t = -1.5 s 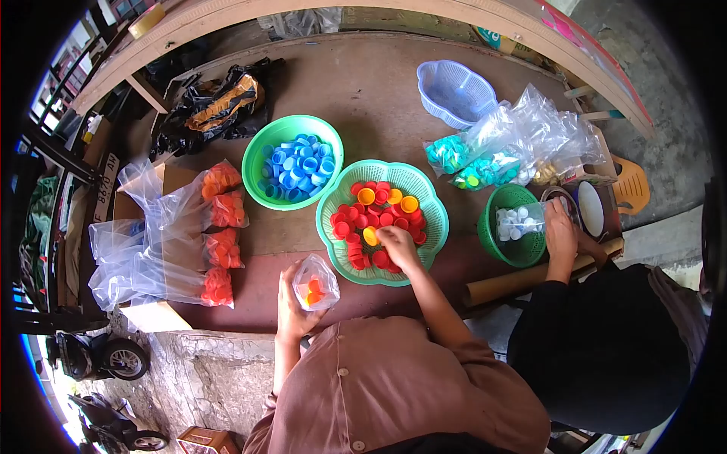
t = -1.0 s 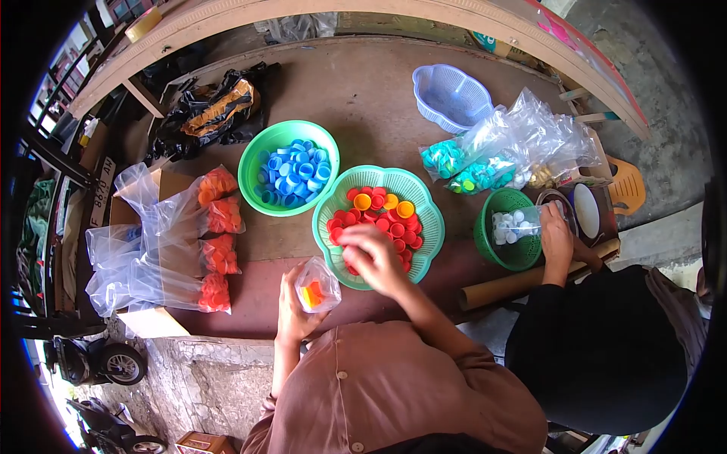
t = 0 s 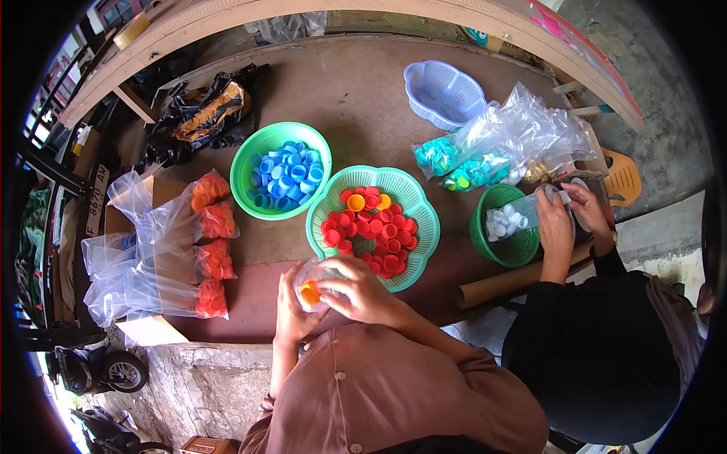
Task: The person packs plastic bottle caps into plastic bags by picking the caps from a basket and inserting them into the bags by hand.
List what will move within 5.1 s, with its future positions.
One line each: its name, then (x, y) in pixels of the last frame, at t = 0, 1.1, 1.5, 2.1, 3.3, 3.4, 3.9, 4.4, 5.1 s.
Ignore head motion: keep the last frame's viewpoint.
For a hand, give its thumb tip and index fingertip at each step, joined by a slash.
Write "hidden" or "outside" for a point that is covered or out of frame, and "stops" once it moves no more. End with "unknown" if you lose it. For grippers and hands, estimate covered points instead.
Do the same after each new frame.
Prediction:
clear plastic bag of caps: (311, 286) (309, 286) (306, 287) (307, 289) (236, 307) (228, 314) (285, 286) (249, 297) (302, 289)
yellow bottle cap: (383, 202) (305, 292) hidden hidden hidden hidden hidden hidden hidden
yellow bottle cap: (356, 202) (356, 202) (357, 197) (382, 230) hidden hidden hidden hidden hidden
left hand: (329, 300)/(300, 265) (327, 301)/(298, 265) (321, 300)/(290, 267) (322, 301)/(293, 268) (256, 318)/(203, 279) (209, 334)/(186, 292) (218, 275)/(231, 253) (256, 300)/(224, 274) (318, 296)/(285, 273)
right hand: (327, 295)/(324, 285) (314, 303)/(308, 283) (366, 208)/(365, 201) (373, 241)/(388, 233) (420, 246)/(426, 236) (415, 248)/(419, 237) (324, 283)/(318, 276) (378, 247)/(382, 226) (409, 224)/(416, 214)

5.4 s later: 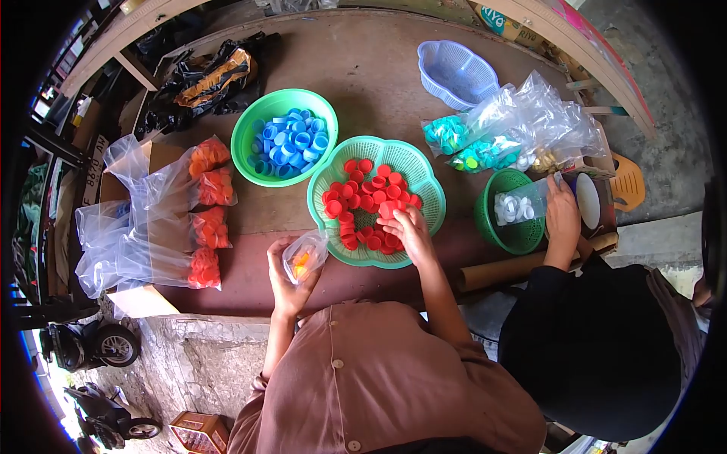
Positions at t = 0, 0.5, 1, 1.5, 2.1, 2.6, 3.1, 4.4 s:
red bottle cap: (387, 209) (374, 216) (368, 219) (408, 201) (313, 259) (314, 267) (310, 263) hidden
right hand: (395, 210)/(394, 204) (373, 223)/(378, 206) (371, 218)/(385, 219) (399, 211)/(406, 197) (315, 272)/(315, 246) (315, 280)/(319, 255) (309, 272)/(302, 248) (316, 272)/(315, 258)

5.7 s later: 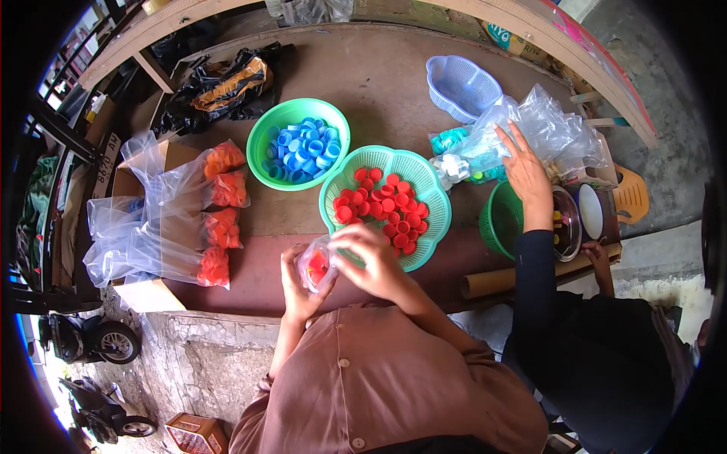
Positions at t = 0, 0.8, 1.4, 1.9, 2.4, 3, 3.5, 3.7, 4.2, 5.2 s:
red bottle cap: hidden (358, 235) (322, 264) hidden hidden hidden hidden hidden hidden hidden
red bottle cap: hidden hidden hidden (374, 241) (329, 255) hidden hidden hidden hidden hidden
right hand: (337, 259)/(335, 245) (368, 238)/(369, 235) (336, 259)/(332, 251) (369, 250)/(374, 241) (332, 264)/(336, 239) (385, 246)/(386, 245) (332, 272)/(333, 265) (399, 236)/(394, 233) (404, 243)/(399, 238) (407, 251)/(409, 242)

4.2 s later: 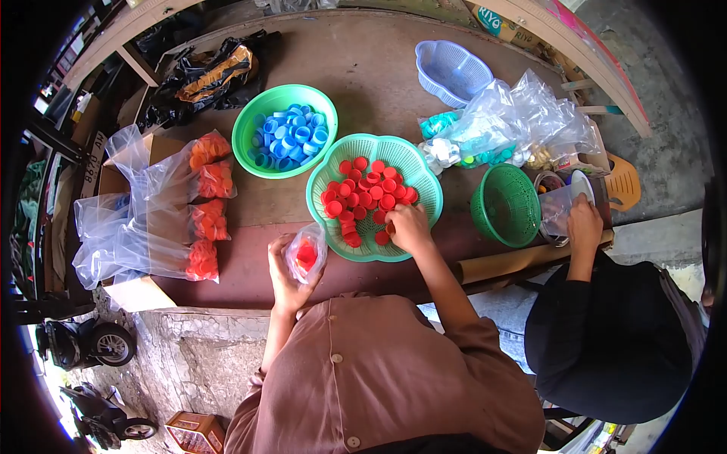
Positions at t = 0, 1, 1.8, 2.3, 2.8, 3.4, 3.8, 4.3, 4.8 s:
clear plastic bag of caps: (306, 253) hidden (307, 253) (304, 253) (270, 239) (265, 105) (285, 141) (321, 150) (277, 213)
right hand: (395, 229)/(390, 224) (398, 238)/(399, 228) (373, 239)/(389, 230) (316, 260)/(322, 238) (379, 237)/(384, 219) (265, 70)/(269, 66) (298, 86)/(299, 80) (345, 109)/(345, 98) (335, 204)/(338, 177)

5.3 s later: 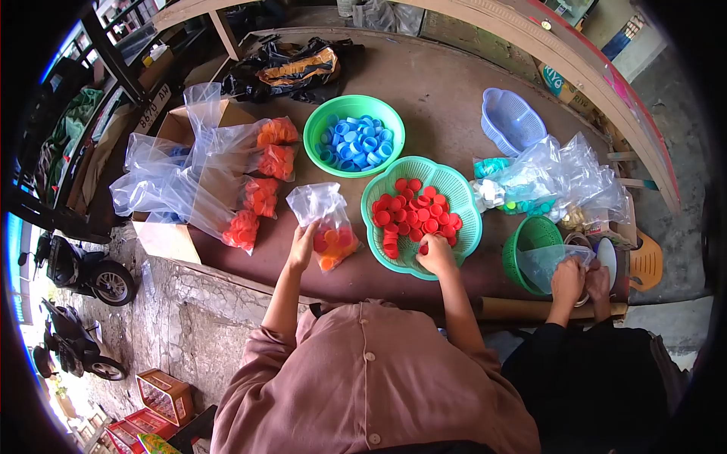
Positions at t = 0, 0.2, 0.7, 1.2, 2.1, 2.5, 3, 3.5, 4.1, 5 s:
clear plastic bag of caps: (324, 225) (326, 226) (342, 229) (352, 246) (354, 257) (352, 258) (361, 261) (353, 258) stops
red bottle cap: hidden hidden (410, 220) (369, 227) (361, 249) hidden hidden hidden hidden hidden
left hand: (317, 221)/(322, 216) (324, 219)/(322, 211) (347, 233)/(336, 212) (362, 253)/(342, 223) (366, 269)/(356, 237) (367, 268)/(360, 232) (370, 273)/(362, 242) (365, 272)/(354, 240) stops
right hand: (420, 255)/(424, 244) (413, 243)/(414, 237) (411, 220)/(405, 208) (357, 230)/(361, 229) (359, 262)/(355, 248) (353, 273)/(348, 258) (408, 240)/(416, 230) (404, 252)/(411, 243) (367, 264)/(357, 240) (402, 236)/(412, 212)

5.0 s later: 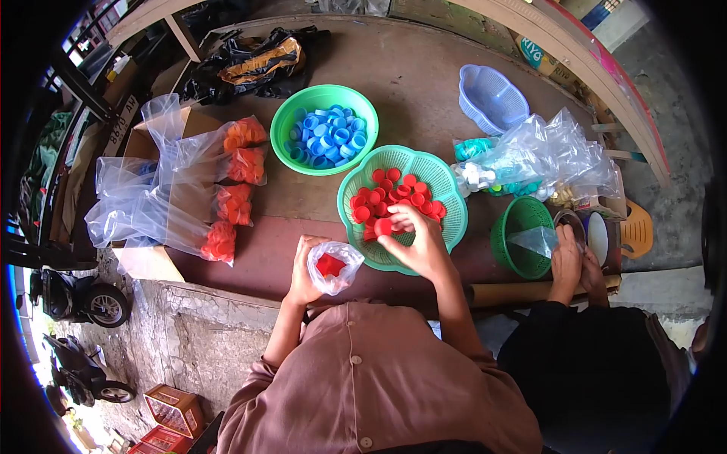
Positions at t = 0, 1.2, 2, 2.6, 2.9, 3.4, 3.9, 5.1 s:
right hand: (382, 238)/(391, 211) (376, 253)/(378, 250) (425, 232)/(425, 221) (377, 239)/(384, 219) (434, 236)/(437, 234) (349, 270)/(343, 260) (414, 235)/(420, 237) (365, 259)/(368, 249)

